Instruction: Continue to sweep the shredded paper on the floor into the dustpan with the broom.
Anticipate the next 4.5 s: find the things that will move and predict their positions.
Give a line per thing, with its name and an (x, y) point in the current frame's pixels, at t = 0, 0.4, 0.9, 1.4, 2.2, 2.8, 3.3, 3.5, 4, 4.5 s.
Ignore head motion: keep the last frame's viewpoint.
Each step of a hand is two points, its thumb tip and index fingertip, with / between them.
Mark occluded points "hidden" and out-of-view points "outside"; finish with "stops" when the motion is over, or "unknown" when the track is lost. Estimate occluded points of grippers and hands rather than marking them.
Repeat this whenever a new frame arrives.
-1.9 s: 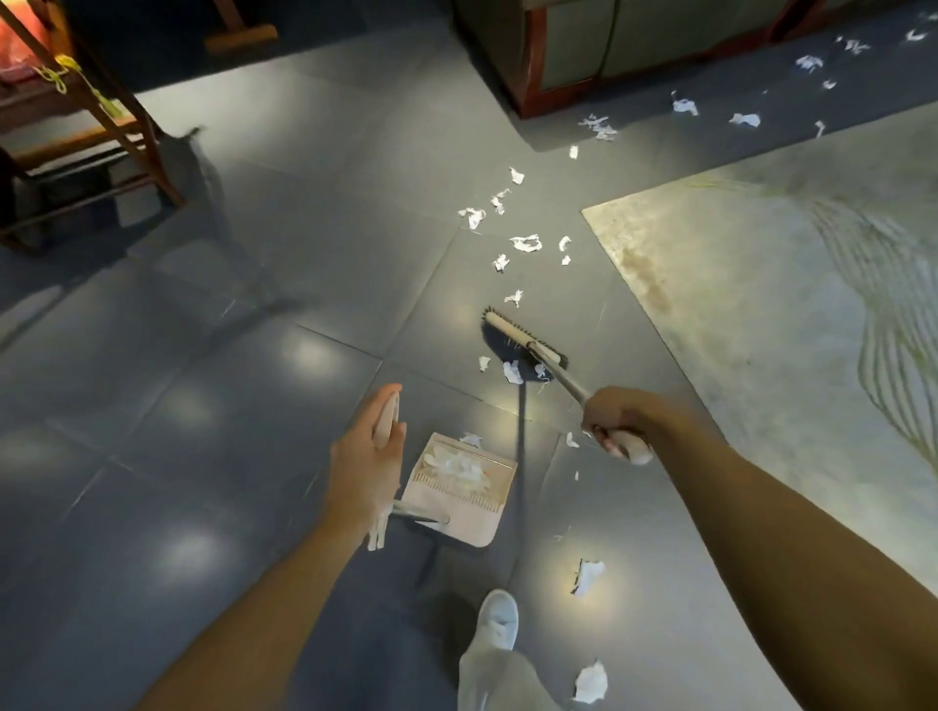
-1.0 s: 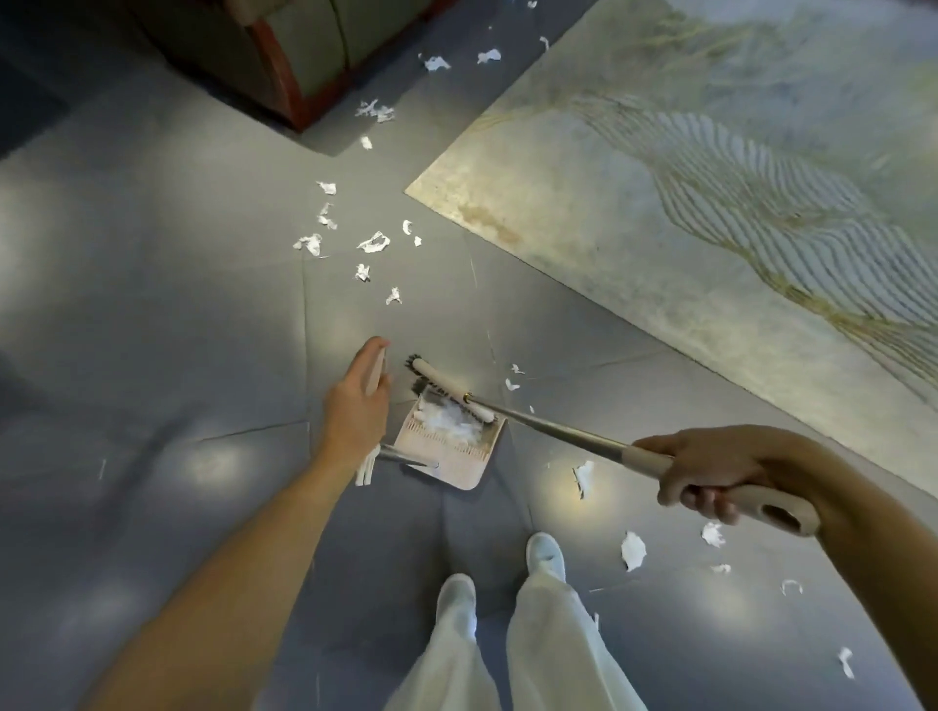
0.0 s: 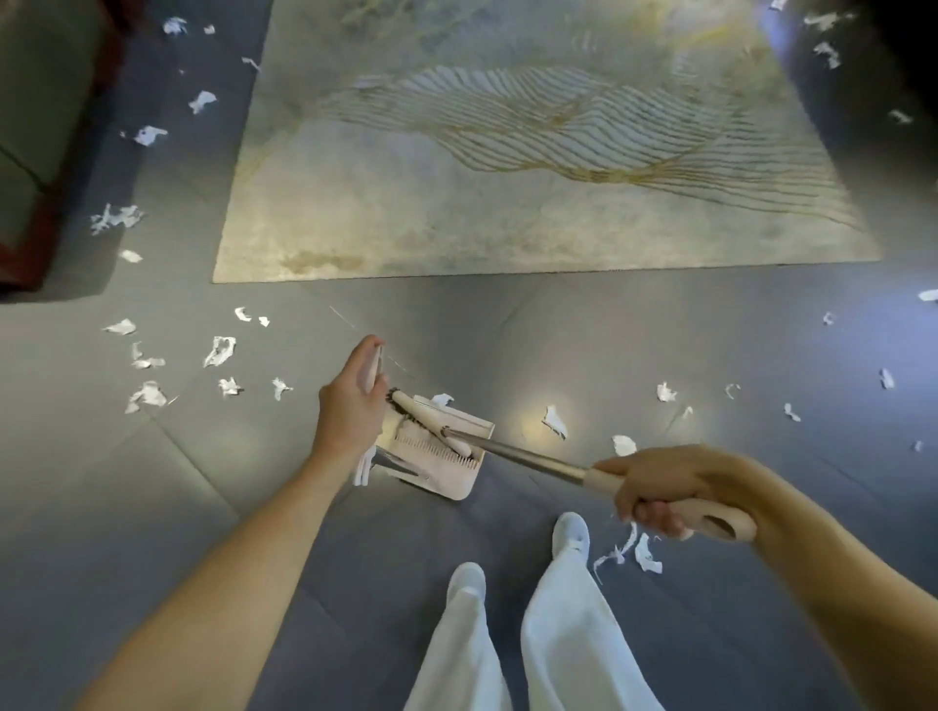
broom with metal shaft and white grip: (535, 460) (634, 480) (566, 518) (566, 473) (443, 530) (471, 557) (364, 645) (430, 695) outside outside
beige long-handled dustpan: (429, 450) (486, 468) (490, 508) (466, 506) (374, 536) (348, 564) (323, 579) (373, 592) (583, 670) outside
pile of white shredded paper: (438, 430) (499, 453) (505, 496) (480, 487) (387, 512) (368, 550) (338, 567) (391, 582) (601, 670) outside
left hand: (378, 374)/(387, 342) (452, 385)/(466, 360) (463, 418)/(476, 391) (422, 431)/(432, 403) (307, 458)/(314, 430) (317, 474)/(331, 457) (353, 470)/(378, 451) (400, 489)/(426, 472) (604, 561)/(638, 544) (706, 604)/(739, 586)
right hand: (629, 517)/(594, 499) (710, 587)/(667, 545) (595, 608)/(577, 594) (614, 552)/(596, 533) (510, 581)/(496, 575) (501, 657)/(492, 633) outside outside outside outside

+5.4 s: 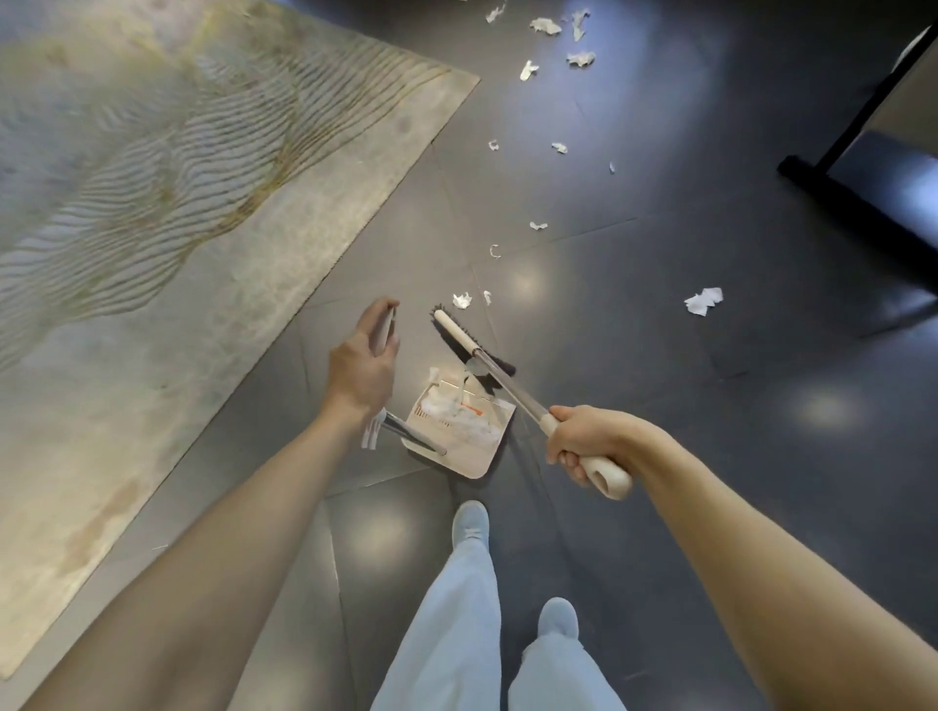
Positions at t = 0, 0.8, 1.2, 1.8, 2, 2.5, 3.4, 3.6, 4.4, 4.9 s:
broom with metal shaft and white grip: (513, 390) (690, 255) (816, 206) (706, 223) (659, 204) (559, 158) (517, 172) (541, 172) (497, 132) (621, 43)
beige long-handled dustpan: (453, 425) (540, 283) (639, 234) (641, 222) (601, 226) (465, 222) (419, 191) (420, 192) (450, 143) (536, 90)
pile of white shredded paper: (462, 409) (545, 269) (643, 222) (647, 210) (607, 214) (466, 206) (428, 176) (430, 178) (450, 127) (543, 80)
left hand: (394, 334)/(396, 304) (504, 215)/(515, 186) (603, 172)/(614, 146) (598, 174)/(605, 147) (551, 172)/(562, 141) (407, 181)/(409, 144) (376, 148)/(385, 104) (382, 145)/(394, 106) (405, 98)/(410, 66) (493, 43)/(503, 1)
right hand: (556, 455)/(535, 429) (747, 316)/(730, 287) (857, 250)/(837, 242) (741, 271)/(720, 248) (709, 240)/(690, 220) (595, 200)/(589, 206) (586, 212)/(557, 209) (593, 214)/(578, 219) (532, 169)/(519, 182) (666, 70)/(649, 82)

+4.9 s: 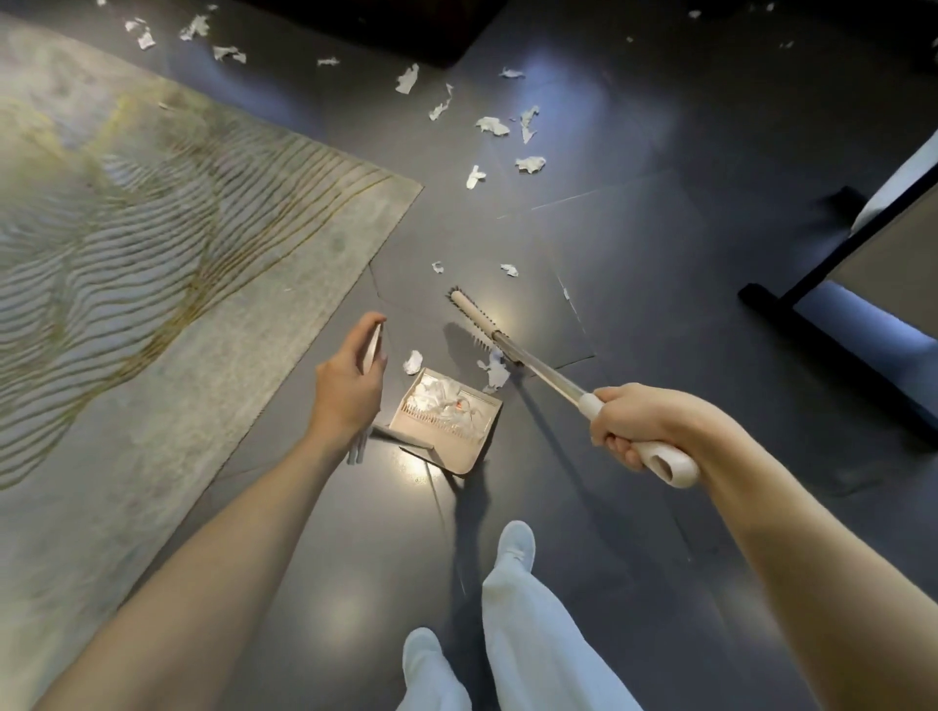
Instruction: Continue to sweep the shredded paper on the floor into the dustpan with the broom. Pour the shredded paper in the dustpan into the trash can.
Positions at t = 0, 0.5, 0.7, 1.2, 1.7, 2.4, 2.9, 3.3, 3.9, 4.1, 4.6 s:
broom with metal shaft and white grip: (545, 374) (521, 376) (491, 358) (382, 335) (291, 423) (440, 63) outside outside outside outside outside
beige long-handled dustpan: (438, 422) (470, 387) (433, 397) (303, 417) (250, 426) (380, 74) outside outside outside outside outside
pile of white shredded paper: (447, 406) (461, 381) (436, 387) (332, 409) (296, 414) (389, 113) outside outside outside outside outside
left hand: (380, 353)/(387, 316) (390, 312)/(403, 275) (356, 340)/(359, 305) (207, 378)/(203, 337) (179, 381)/(170, 342) (313, 23)/outside outside outside outside outside outside
right hand: (603, 436)/(583, 429) (581, 432)/(568, 431) (560, 405)/(541, 407) (429, 369)/(429, 375) (335, 455)/(344, 465) (471, 124)/(461, 110) outside outside outside outside outside

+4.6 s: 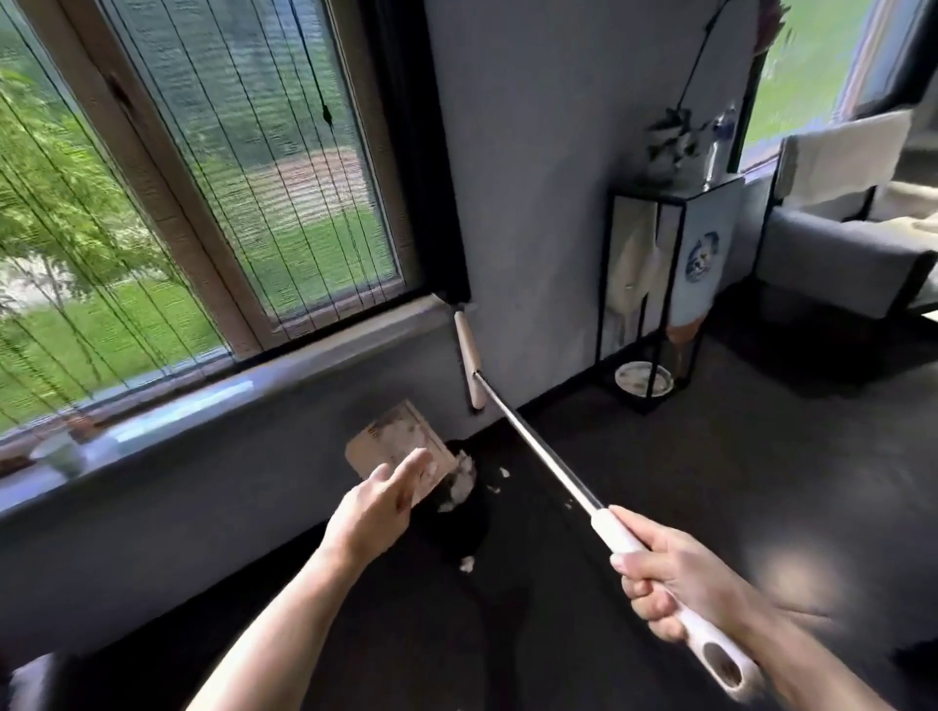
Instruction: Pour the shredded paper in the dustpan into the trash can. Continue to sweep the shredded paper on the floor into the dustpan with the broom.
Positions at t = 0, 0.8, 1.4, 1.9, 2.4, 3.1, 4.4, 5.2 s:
broom with metal shaft and white grip: (545, 454) (595, 426) (591, 446) (590, 486) (606, 497) (646, 575) (615, 377) (584, 367)
beige long-handled dustpan: (396, 449) (447, 468) (442, 440) (459, 443) (481, 472) outside (621, 432) (615, 388)
pile of white shredded paper: (409, 444) (468, 462) (486, 472) (453, 479) stops
left hand: (411, 490)/(431, 448) (528, 525)/(509, 491) (523, 579)/(519, 510) (528, 608)/(535, 533) (538, 558)/(520, 490) (436, 606)/(428, 540) (561, 411)/(537, 383) (570, 391)/(541, 378)
right hand: (605, 569)/(583, 524) (637, 502)/(630, 474) (633, 524)/(630, 502) (630, 565)/(628, 544) (649, 580)/(638, 558) (706, 672)/(711, 652) (654, 385)/(636, 383) (628, 359)/(599, 367)

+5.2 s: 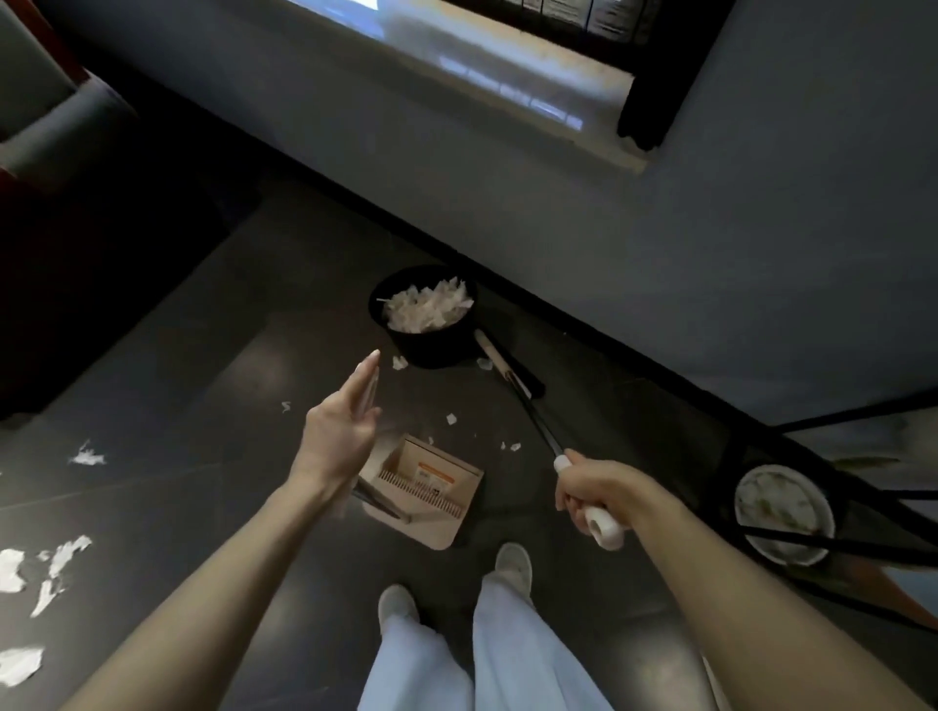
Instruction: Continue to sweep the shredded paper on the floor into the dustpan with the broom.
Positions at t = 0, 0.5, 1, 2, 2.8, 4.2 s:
broom with metal shaft and white grip: (536, 419) (472, 541) (424, 598) (311, 606) (321, 422) (57, 550)
beige long-handled dustpan: (418, 491) (355, 586) (279, 651) (254, 610) (255, 448) (91, 601)
left hand: (376, 411)/(374, 351) (309, 493)/(307, 429) (223, 571)/(218, 510) (198, 543)/(178, 487) (175, 401)/(144, 355) outside
right hand: (567, 502)/(565, 446) (523, 626)/(520, 567) (431, 685)/(429, 638) (358, 667)/(358, 622) (373, 473)/(362, 450) (153, 521)/(107, 532)

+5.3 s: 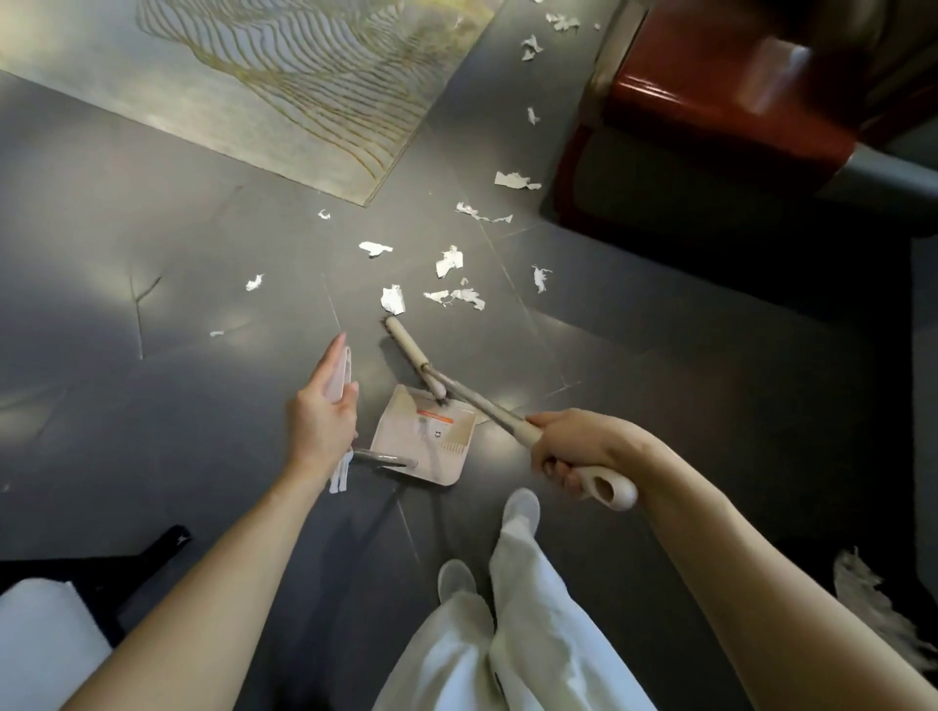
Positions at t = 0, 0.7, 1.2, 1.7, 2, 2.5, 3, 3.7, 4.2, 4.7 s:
broom with metal shaft and white grip: (484, 405) (566, 200) (465, 187) (431, 160) (403, 199) (355, 156) (299, 80) (253, 94) (126, 131) (20, 197)
beige long-handled dustpan: (421, 437) (451, 244) (418, 227) (351, 229) (345, 223) (306, 214) (254, 136) (216, 143) (67, 202) (5, 241)
left hand: (346, 385)/(338, 335) (394, 198)/(386, 161) (366, 199)/(358, 157) (291, 205)/(275, 169) (283, 188)/(268, 153) (239, 184)/(218, 143) (186, 103)/(164, 73) (143, 113)/(120, 85) outside outside
right hand: (538, 462)/(507, 442) (588, 238)/(579, 238) (497, 213)/(483, 211) (463, 192)/(457, 193) (442, 224)/(426, 221) (397, 166)/(387, 164) (333, 100)/(328, 103) (295, 80)/(295, 106) (177, 156)/(175, 154) (78, 194)/(72, 191)

